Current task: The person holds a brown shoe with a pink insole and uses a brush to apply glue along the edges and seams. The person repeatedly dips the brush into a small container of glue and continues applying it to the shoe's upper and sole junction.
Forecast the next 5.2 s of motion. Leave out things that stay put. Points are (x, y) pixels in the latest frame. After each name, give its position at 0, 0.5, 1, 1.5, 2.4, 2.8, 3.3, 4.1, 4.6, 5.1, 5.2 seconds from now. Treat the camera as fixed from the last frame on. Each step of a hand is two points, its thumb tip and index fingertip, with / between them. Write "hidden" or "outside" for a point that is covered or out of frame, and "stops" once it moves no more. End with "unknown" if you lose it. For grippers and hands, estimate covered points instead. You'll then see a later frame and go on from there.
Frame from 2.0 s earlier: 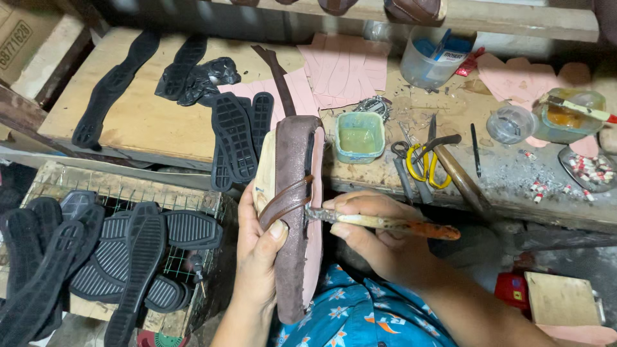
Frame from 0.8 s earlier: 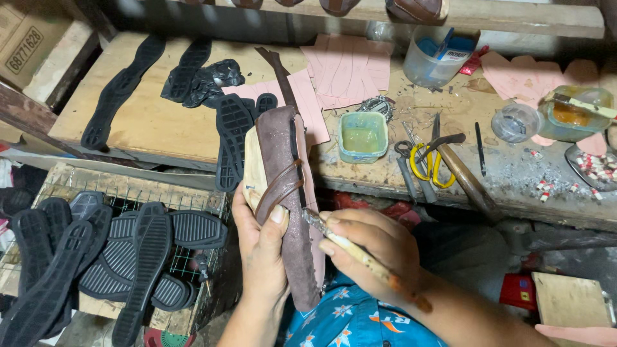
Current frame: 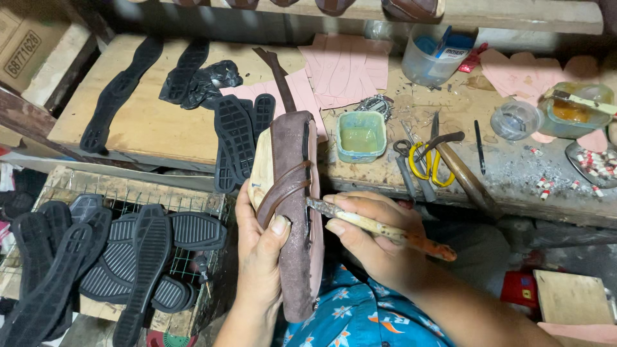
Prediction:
brown shoe with pink insole on a last: (290, 210) (289, 210) (286, 209) (290, 210) (293, 214) (292, 215) (292, 218) (296, 219) (295, 218) (300, 219) (301, 219)
glue brush with orange-tipped handle: (380, 228) (377, 244) (372, 261) (351, 275) (381, 246) (380, 256) (394, 279) (383, 272) (394, 295) (404, 265) (401, 256)
left hand: (281, 219)/(261, 175) (279, 214)/(260, 175) (274, 207)/(256, 179) (279, 208)/(249, 184) (280, 209)/(253, 181) (278, 205)/(252, 183) (276, 204)/(256, 187) (277, 203)/(258, 188) (274, 203)/(256, 190) (282, 202)/(261, 188) (284, 203)/(264, 186)
right hand: (336, 226)/(338, 201) (333, 241)/(337, 216) (332, 256)/(336, 230) (319, 256)/(329, 227) (336, 244)/(342, 220) (337, 255)/(340, 229) (345, 282)/(347, 256) (347, 269)/(343, 243) (348, 292)/(346, 271) (355, 279)/(351, 253) (356, 277)/(349, 256)

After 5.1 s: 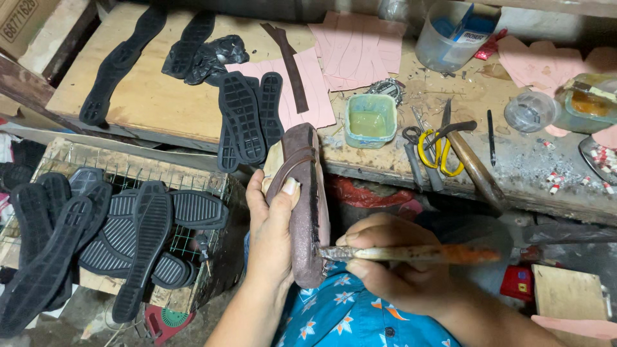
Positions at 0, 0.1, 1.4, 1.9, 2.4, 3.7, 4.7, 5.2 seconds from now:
brown shoe with pink insole on a last: (303, 202) (304, 203) (317, 214) (319, 204) (279, 197) (309, 181) (281, 158) (283, 160)
glue brush with orange-tipped handle: (408, 254) (405, 244) (431, 203) (449, 141) (409, 112) (415, 182) (377, 159) (378, 157)
left hand: (286, 184)/(265, 170) (288, 185)/(267, 168) (289, 207)/(296, 168) (272, 234)/(326, 220) (283, 220)/(273, 189) (331, 206)/(299, 157) (302, 179)/(269, 134) (303, 186)/(266, 133)
right hand: (357, 265)/(355, 239) (358, 264)/(352, 242) (389, 201)/(396, 187) (447, 134)/(433, 108) (387, 111)/(385, 100) (395, 191)/(390, 171) (339, 171)/(338, 146) (336, 169)/(334, 146)

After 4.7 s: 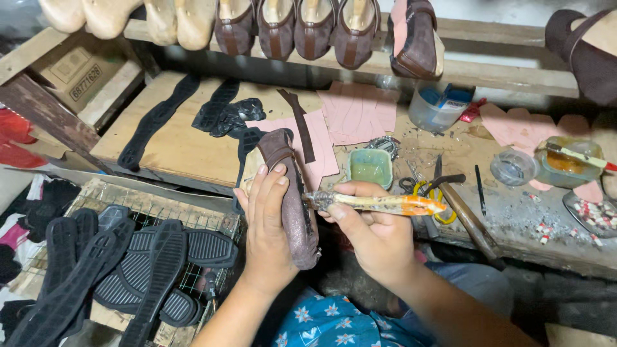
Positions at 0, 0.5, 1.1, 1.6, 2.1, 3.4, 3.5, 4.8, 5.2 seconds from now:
brown shoe with pink insole on a last: (290, 200) (292, 202) (297, 203) (307, 214) (310, 217) (316, 220) (316, 220) (319, 224) (321, 229)
glue brush with orange-tipped handle: (374, 203) (375, 201) (384, 222) (400, 240) (403, 259) (406, 273) (406, 276) (408, 283) (411, 294)
left hand: (307, 220)/(282, 179) (308, 226)/(279, 178) (316, 229)/(284, 174) (327, 242)/(295, 182) (329, 242)/(299, 182) (328, 247)/(304, 185) (327, 246)/(305, 184) (335, 241)/(307, 182) (342, 255)/(310, 188)
right hand: (341, 213)/(340, 191) (338, 211)/(336, 191) (344, 229)/(345, 206) (357, 240)/(358, 219) (357, 256)/(362, 232) (361, 265)/(367, 245) (360, 266)/(366, 245) (367, 270)/(368, 248) (366, 285)/(366, 263)

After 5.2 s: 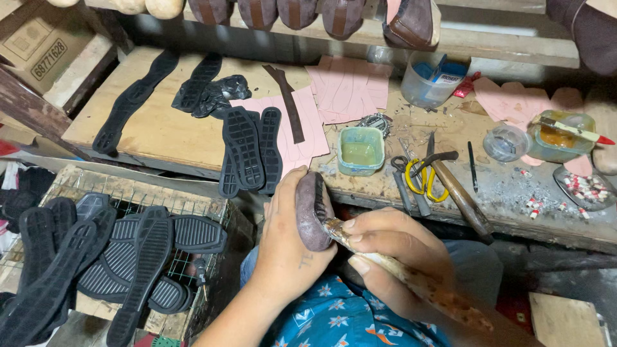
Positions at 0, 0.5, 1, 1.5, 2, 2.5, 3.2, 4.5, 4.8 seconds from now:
brown shoe with pink insole on a last: (312, 211) (318, 215) (316, 214) (317, 216) (320, 220) (319, 223) (321, 227) (329, 238) (327, 234)
glue brush with orange-tipped handle: (405, 275) (403, 258) (405, 267) (405, 263) (404, 258) (403, 266) (411, 262) (429, 227) (426, 222)
left hand: (335, 236)/(300, 169) (335, 242)/(308, 173) (337, 233)/(325, 195) (337, 245)/(325, 196) (336, 252)/(321, 192) (339, 256)/(327, 203) (343, 266)/(339, 219) (334, 260)/(330, 193) (330, 261)/(326, 191)
right hand: (359, 267)/(359, 245) (357, 248)/(359, 224) (360, 260)/(357, 239) (359, 251)/(359, 233) (358, 248)/(358, 230) (360, 257)/(360, 242) (365, 256)/(364, 244) (381, 251)/(387, 227) (382, 244)/(388, 222)

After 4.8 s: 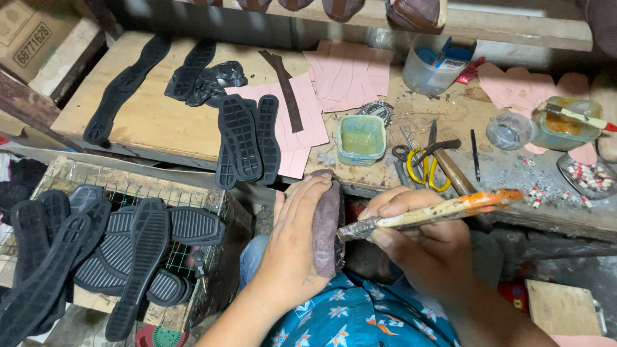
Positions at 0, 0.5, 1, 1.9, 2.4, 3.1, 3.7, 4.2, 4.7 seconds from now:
brown shoe with pink insole on a last: (327, 226) (327, 227) (306, 231) (303, 228) (329, 234) (329, 234) (327, 235) (328, 236) (331, 239)
glue brush with orange-tipped handle: (429, 214) (426, 207) (385, 122) (407, 137) (411, 182) (421, 193) (424, 211) (420, 209) (420, 215)
left hand: (330, 253)/(326, 182) (330, 253)/(324, 183) (328, 271)/(302, 192) (299, 245)/(271, 170) (334, 261)/(307, 173) (339, 270)/(315, 178) (335, 261)/(310, 174) (337, 256)/(312, 170) (334, 245)/(311, 167)
right hand: (383, 236)/(390, 213) (381, 229)/(389, 206) (372, 132)/(375, 127) (390, 142)/(390, 142) (390, 193)/(382, 177) (391, 205)/(389, 185) (393, 216)/(391, 195) (385, 213)/(384, 194) (381, 214)/(384, 194)

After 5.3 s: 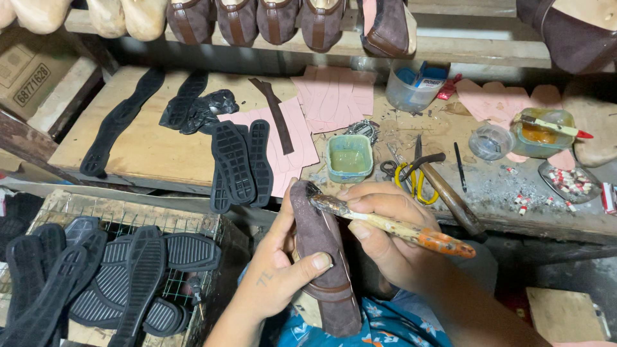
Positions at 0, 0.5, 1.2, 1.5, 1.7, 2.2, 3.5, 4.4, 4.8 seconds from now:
glue brush with orange-tipped handle: (391, 227) (395, 238) (394, 240) (403, 234) (410, 223) (420, 219) (408, 234) (389, 220) (389, 225)
left hand: (325, 260)/(304, 186) (323, 259)/(301, 188) (320, 257)/(310, 193) (320, 259)/(302, 189) (328, 265)/(303, 188) (334, 274)/(302, 186) (304, 245)/(318, 193) (318, 248)/(322, 187) (316, 245)/(319, 186)
right hand: (357, 225)/(357, 206) (364, 239)/(360, 220) (363, 242)/(361, 223) (371, 240)/(370, 226) (374, 231)/(373, 216) (377, 221)/(378, 204) (368, 234)/(368, 212) (357, 219)/(354, 197) (358, 225)/(354, 203)

